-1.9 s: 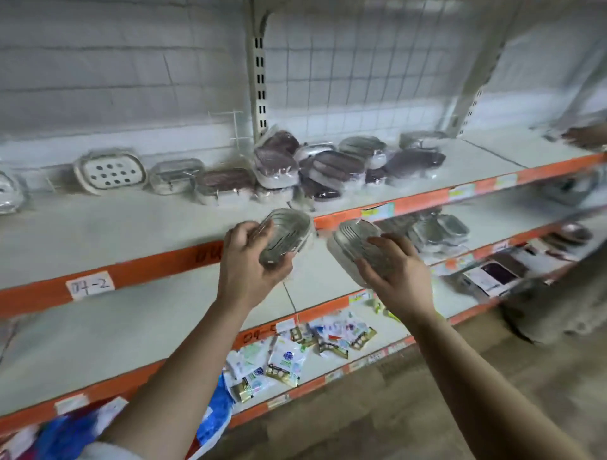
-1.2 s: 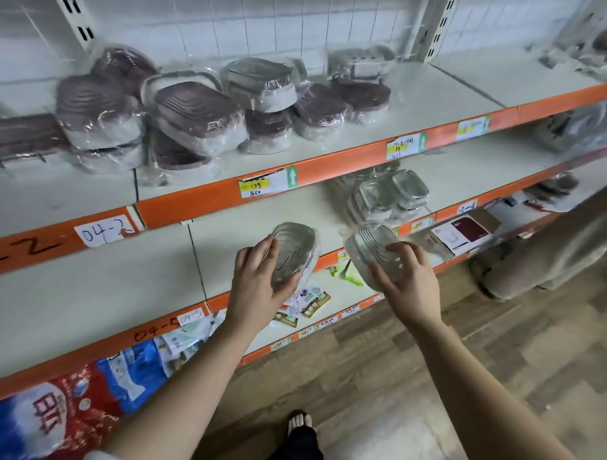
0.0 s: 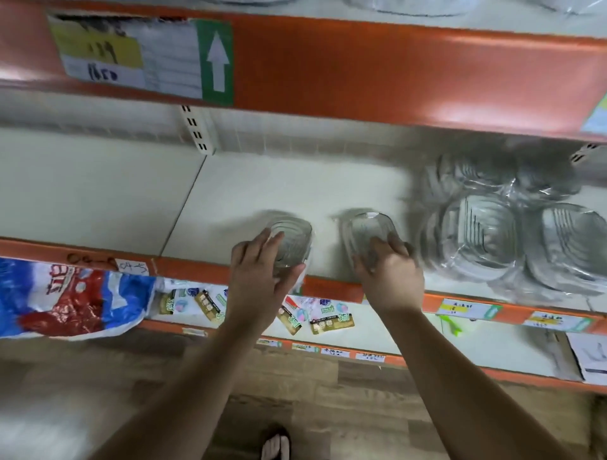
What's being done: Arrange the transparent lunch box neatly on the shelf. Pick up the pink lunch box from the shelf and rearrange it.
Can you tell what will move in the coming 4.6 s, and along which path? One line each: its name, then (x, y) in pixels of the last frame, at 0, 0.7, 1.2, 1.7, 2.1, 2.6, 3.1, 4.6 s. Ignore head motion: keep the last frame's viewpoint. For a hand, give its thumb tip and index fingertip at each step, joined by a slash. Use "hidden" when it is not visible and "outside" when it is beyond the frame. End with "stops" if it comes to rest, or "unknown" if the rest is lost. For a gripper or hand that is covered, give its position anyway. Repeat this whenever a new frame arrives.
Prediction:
small green-tinted transparent box: (289, 247) (305, 240) (331, 244) (385, 237) (391, 232) stops
small green-tinted transparent box: (370, 239) (388, 195) (391, 183) stops
left hand: (301, 262)/(278, 237) (315, 260)/(297, 244) (332, 273)/(325, 246) (393, 265)/(382, 237) (394, 262)/(384, 236) (315, 308)/(306, 303) outside outside
right hand: (359, 254)/(372, 251) (379, 207)/(396, 201) (376, 267)/(381, 246) (415, 307)/(420, 288) (421, 315)/(421, 296) (405, 331)/(402, 317) outside/(18, 227) outside

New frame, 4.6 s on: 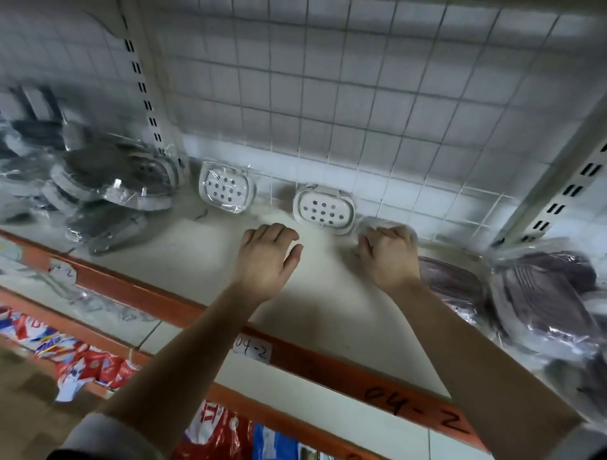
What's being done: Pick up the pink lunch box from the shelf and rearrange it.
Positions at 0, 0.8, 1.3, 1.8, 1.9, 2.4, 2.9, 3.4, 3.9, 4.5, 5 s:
pink-lidded lunch box: (324, 210) (317, 213) (307, 199) (302, 227) (302, 228) (292, 235) (303, 256) outside outside outside outside
clear-lidded lunch box: (384, 237) (364, 248) (362, 250) (359, 253) (360, 254) (355, 266) (379, 297) outside outside outside outside
left hand: (296, 246)/(291, 244) (303, 196)/(304, 184) (297, 210)/(297, 198) (290, 242)/(292, 229) (288, 240)/(291, 229) (284, 256)/(283, 233) (288, 279)/(291, 246) outside/(441, 452) outside outside outside
right hand: (364, 237)/(365, 241) (349, 250)/(356, 249) (342, 254)/(352, 259) (330, 260)/(351, 251) (333, 263)/(349, 256) (323, 275)/(349, 266) (354, 315)/(378, 297) outside outside outside outside

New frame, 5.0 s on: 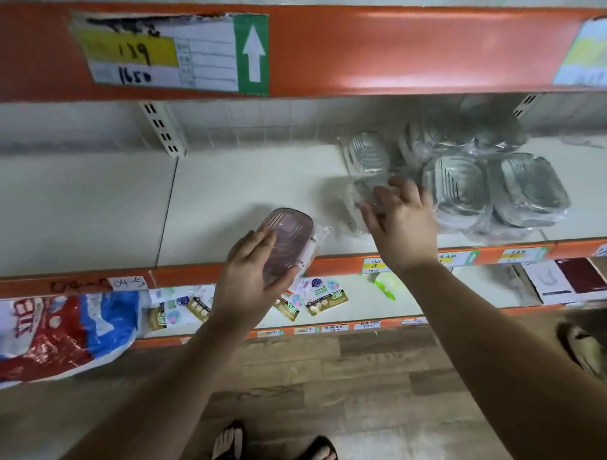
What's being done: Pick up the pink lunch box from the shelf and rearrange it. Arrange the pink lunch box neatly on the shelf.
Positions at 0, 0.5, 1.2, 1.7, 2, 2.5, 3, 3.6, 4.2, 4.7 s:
pink-lidded lunch box: (286, 243) (279, 230) (240, 174) (227, 166) stops
left hand: (295, 266)/(270, 238) (294, 256)/(262, 225) (243, 196)/(233, 172) (235, 202)/(226, 178) (218, 254)/(220, 243) outside unknown
right hand: (366, 202)/(378, 199) (376, 207)/(381, 202) (312, 243)/(313, 229) (304, 250)/(303, 234) (294, 266)/(293, 246) (89, 285)/(116, 260) unknown

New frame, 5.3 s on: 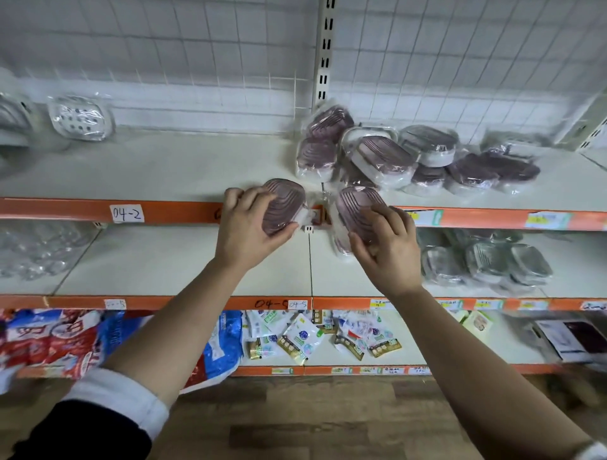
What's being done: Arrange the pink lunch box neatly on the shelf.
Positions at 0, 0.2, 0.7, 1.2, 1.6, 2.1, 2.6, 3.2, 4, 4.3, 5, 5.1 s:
pink-lidded lunch box: (281, 205) (312, 215) (356, 286) (336, 279) (321, 263) (324, 243) stops
pink-lidded lunch box: (358, 214) (394, 238) (411, 287) (370, 280) (357, 268) stops
pink-lidded lunch box: (383, 160) (383, 160) (383, 160) (383, 160) (383, 160) (383, 160) (383, 160) (383, 160) (383, 160) (378, 157) (393, 159) (401, 159)
left hand: (293, 221)/(270, 198) (324, 232)/(297, 209) (364, 299)/(336, 282) (340, 286)/(322, 276) (328, 272)/(316, 263) (332, 247)/(319, 238) (333, 264)/(327, 252) (376, 295)/(369, 297) (356, 185)/(344, 184) (333, 162)/(321, 157) (326, 165)/(314, 152) (328, 166)/(314, 155)
right hand: (355, 232)/(365, 216) (399, 257)/(404, 240) (415, 303)/(421, 290) (367, 285)/(371, 278) (354, 278)/(356, 270) (357, 284)/(359, 278) (361, 286)/(362, 280) (420, 298)/(418, 285) (405, 187)/(409, 162) (376, 168)/(386, 151) (390, 171)/(398, 153) (398, 174)/(406, 156)

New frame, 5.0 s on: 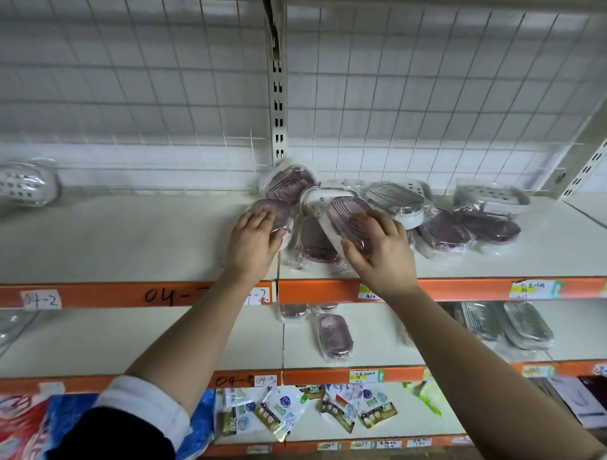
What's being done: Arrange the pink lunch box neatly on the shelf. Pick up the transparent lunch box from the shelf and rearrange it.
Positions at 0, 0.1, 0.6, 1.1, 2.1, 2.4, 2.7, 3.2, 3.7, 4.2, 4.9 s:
pink-lidded lunch box: (271, 219) (270, 220) (298, 281) (297, 357) (297, 339) stops
pink-lidded lunch box: (351, 226) (359, 227) (420, 299) (396, 359) (344, 344) (340, 338) (336, 327) stops
left hand: (279, 233)/(266, 217) (278, 236)/(264, 222) (316, 313)/(297, 285) (315, 393)/(294, 359) (307, 349)/(295, 337) (306, 359)/(297, 335) (301, 368)/(296, 349) (317, 382)/(310, 366) (349, 404)/(337, 383) (344, 289)/(330, 269) (350, 249)/(327, 225)
right hand: (346, 243)/(355, 221) (354, 247)/(363, 225) (412, 332)/(421, 297) (391, 391)/(402, 364) (339, 355)/(347, 345) (333, 352)/(342, 340) (328, 336)/(337, 322) (345, 364)/(348, 349) (400, 372)/(398, 372) (406, 275)/(404, 267) (387, 211)/(391, 193)

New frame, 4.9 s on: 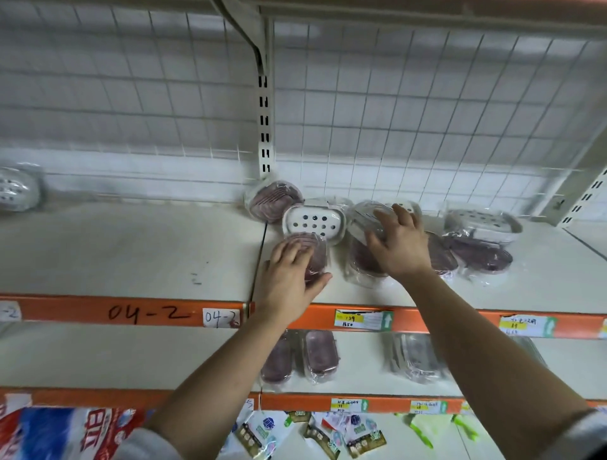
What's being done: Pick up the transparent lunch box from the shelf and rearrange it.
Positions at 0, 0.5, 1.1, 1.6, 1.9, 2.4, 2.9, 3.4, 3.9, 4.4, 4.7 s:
pink-lidded lunch box: (305, 257) (306, 259) (316, 382) (295, 390) (280, 360) (279, 313) stops
transparent grey-lidded lunch box: (373, 223) (385, 248) (407, 400) (372, 413) (348, 377) (342, 357) (340, 360) (296, 377) (206, 370) (200, 327) (202, 320)
left hand: (328, 272)/(308, 245) (328, 283)/(306, 256) (354, 451)/(313, 385) (320, 429)/(291, 391) (300, 381)/(276, 359) (293, 326)/(277, 305) (289, 326)/(278, 306) (231, 375)/(225, 365) (156, 374)/(157, 362) (149, 376)/(155, 366) (147, 374)/(153, 365)
right hand: (370, 233)/(377, 215) (381, 259)/(391, 246) (398, 439)/(415, 408) (365, 443)/(378, 423) (340, 396)/(352, 385) (333, 368)/(344, 359) (332, 374)/(343, 364) (289, 397)/(302, 382) (195, 386)/(209, 374) (186, 329)/(203, 322) (191, 327)/(206, 322)

